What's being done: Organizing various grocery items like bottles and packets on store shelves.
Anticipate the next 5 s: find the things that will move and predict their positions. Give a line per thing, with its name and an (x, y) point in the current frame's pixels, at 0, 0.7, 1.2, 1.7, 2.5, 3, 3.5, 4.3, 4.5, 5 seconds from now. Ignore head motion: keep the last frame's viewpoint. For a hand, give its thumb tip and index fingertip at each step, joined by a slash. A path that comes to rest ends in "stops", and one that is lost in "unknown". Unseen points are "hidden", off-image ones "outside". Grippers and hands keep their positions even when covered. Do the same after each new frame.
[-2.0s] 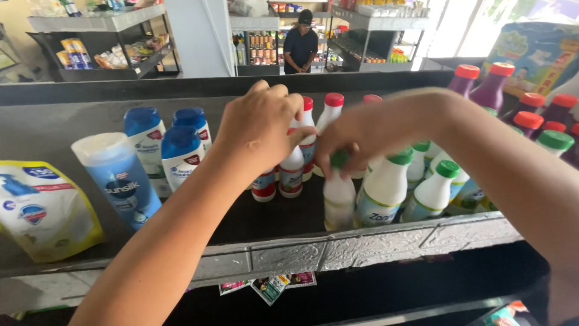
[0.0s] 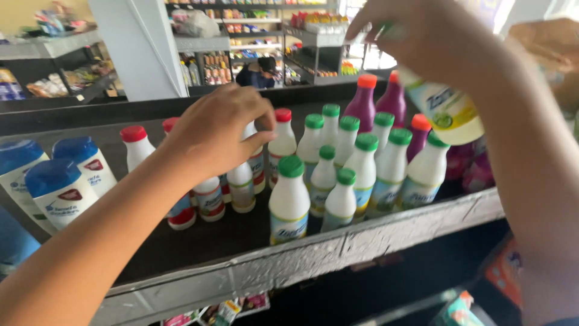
white Zonrox bottle with green cap: (436, 98) (377, 120) (371, 113) (411, 106) (393, 126) (326, 100) (319, 172) (311, 155) stops
small white bottle with green cap: (323, 181) (323, 181) (323, 181) (323, 181) (288, 181) hidden hidden (284, 201) stops
purple bottle with orange cap: (416, 138) (416, 138) (416, 138) (416, 138) (416, 138) hidden hidden (424, 132) (447, 150) (465, 164)
left hand: (274, 140)/(263, 127) (294, 141)/(289, 119) (296, 130)/(284, 114) (300, 146)/(305, 119) (285, 163)/(281, 155) (274, 156)/(278, 163) (303, 147)/(261, 173) (311, 160)/(282, 143) (313, 161)/(287, 144) (344, 165)/(330, 134)
right hand: (370, 45)/(360, 37) (323, 124)/(296, 109) (323, 118)/(316, 114) (334, 121)/(320, 101) (342, 129)/(324, 116) (333, 35)/(334, 33) (312, 159)/(312, 149) (416, 119)/(404, 114) (442, 122)/(433, 116) (384, 160)/(372, 129)

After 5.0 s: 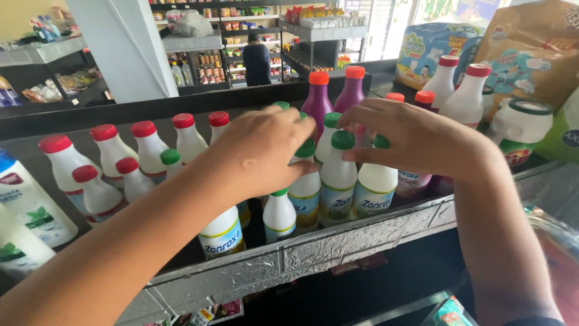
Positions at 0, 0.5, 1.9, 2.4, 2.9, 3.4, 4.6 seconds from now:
white bleach bottle with green cap: hidden hidden hidden (273, 118) (295, 129) stops
tall purple bottle with orange cap: (317, 104) (317, 104) (300, 101) (358, 107) stops
left hand: (312, 168)/(298, 137) (308, 162)/(289, 141) (293, 161)/(273, 136) (282, 124)/(282, 102) (298, 133)/(294, 118) (290, 141)/(277, 121) (276, 155)/(298, 131)
right hand: (352, 162)/(342, 131) (336, 84)/(331, 56) (309, 88)/(300, 83) (319, 124)/(308, 109) (321, 111)/(316, 106) (324, 129)/(305, 122) (325, 129)/(304, 118)

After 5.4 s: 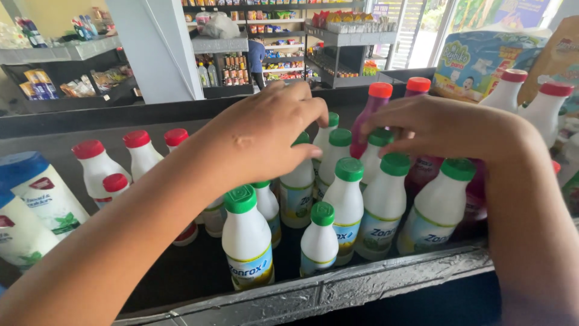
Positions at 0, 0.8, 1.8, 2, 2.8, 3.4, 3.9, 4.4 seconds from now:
small white bottle with green cap: (268, 212) (268, 212) (268, 212) (268, 212) (268, 212) (268, 212) (268, 212) (256, 184)
large white Zonrox bottle with green cap: (247, 241) (247, 241) (247, 241) (247, 241) (310, 179) (225, 179) (236, 178) (226, 186)
small white Zonrox bottle with green cap: (318, 241) (318, 241) (318, 241) (318, 241) (349, 179) (267, 139) (289, 182) (294, 172)
large white Zonrox bottle with green cap: (436, 210) (436, 210) (481, 174) (519, 169) (428, 165) (331, 163) (336, 168) (336, 168)
left hand: (319, 159)/(319, 125) (311, 197)/(311, 136) (419, 165)/(392, 115) (413, 163)/(388, 100) (341, 154)/(340, 128) (262, 104)/(245, 81) (278, 139)/(269, 114) (274, 146)/(262, 124)
right hand: (380, 156)/(357, 134) (392, 189)/(369, 178) (496, 128)/(507, 121) (563, 111)/(575, 112) (467, 101)/(475, 102) (324, 113)/(330, 102) (281, 154)/(281, 117) (292, 133)/(289, 117)

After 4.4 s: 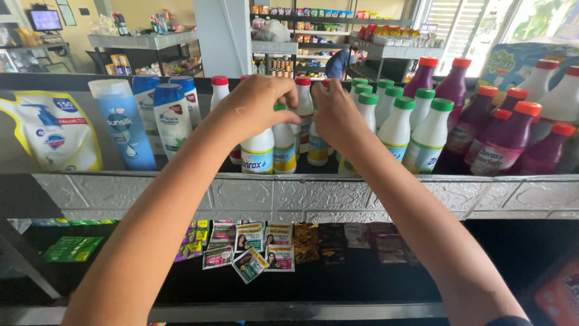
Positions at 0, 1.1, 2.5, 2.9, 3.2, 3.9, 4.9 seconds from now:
large white Zonrox bottle with green cap: (257, 148) (349, 143) hidden hidden hidden hidden hidden
left hand: (300, 122)/(290, 101) (422, 45)/(398, 45) outside outside outside outside outside
right hand: (316, 115)/(315, 100) (428, 134)/(421, 137) outside outside outside outside outside

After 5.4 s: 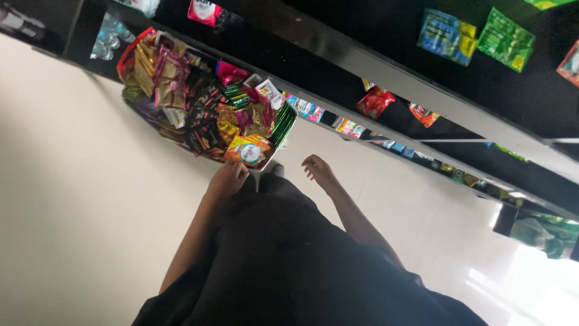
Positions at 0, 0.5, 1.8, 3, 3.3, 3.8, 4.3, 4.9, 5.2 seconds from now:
stack of purple sachets: hidden hidden hidden (178, 102) (199, 147) (260, 179) (372, 239) (437, 229) (480, 206)
purple and yellow sachet: hidden hidden hidden hidden hidden hidden hidden (481, 259) (578, 246)
left hand: (248, 173)/(244, 170) (214, 154)/(214, 148) (212, 118)/(216, 99) (185, 104)/(181, 96) (198, 140)/(198, 132) (260, 177)/(264, 167) (383, 240)/(388, 221) (449, 231)/(453, 216) (499, 209)/(493, 196)
right hand: (308, 165)/(304, 165) (287, 157)/(282, 156) (243, 179)/(243, 176) (240, 171)/(239, 167) (227, 154)/(237, 140) (249, 192)/(277, 169) (365, 243)/(391, 225) (452, 243)/(466, 236) (533, 237)/(540, 239)

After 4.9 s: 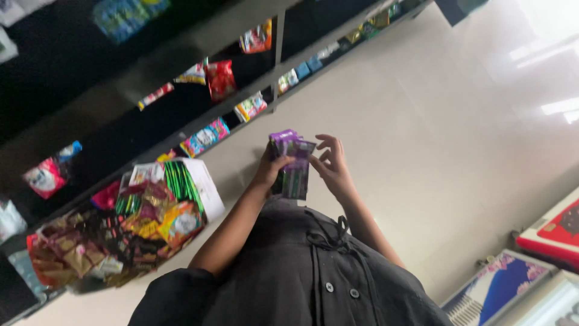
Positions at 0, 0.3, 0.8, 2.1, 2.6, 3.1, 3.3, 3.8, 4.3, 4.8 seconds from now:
stack of purple sachets: (289, 163) (308, 100) (312, 43) outside outside outside outside outside outside outside
purple and yellow sachet: (298, 168) (352, 51) outside outside outside outside outside stops
left hand: (291, 156)/(293, 136) (316, 88)/(313, 79) (302, 20)/(308, 21) outside outside outside outside outside outside outside
right hand: (309, 159)/(315, 140) (354, 80)/(358, 76) (342, 31)/(335, 12) outside outside outside outside outside outside outside

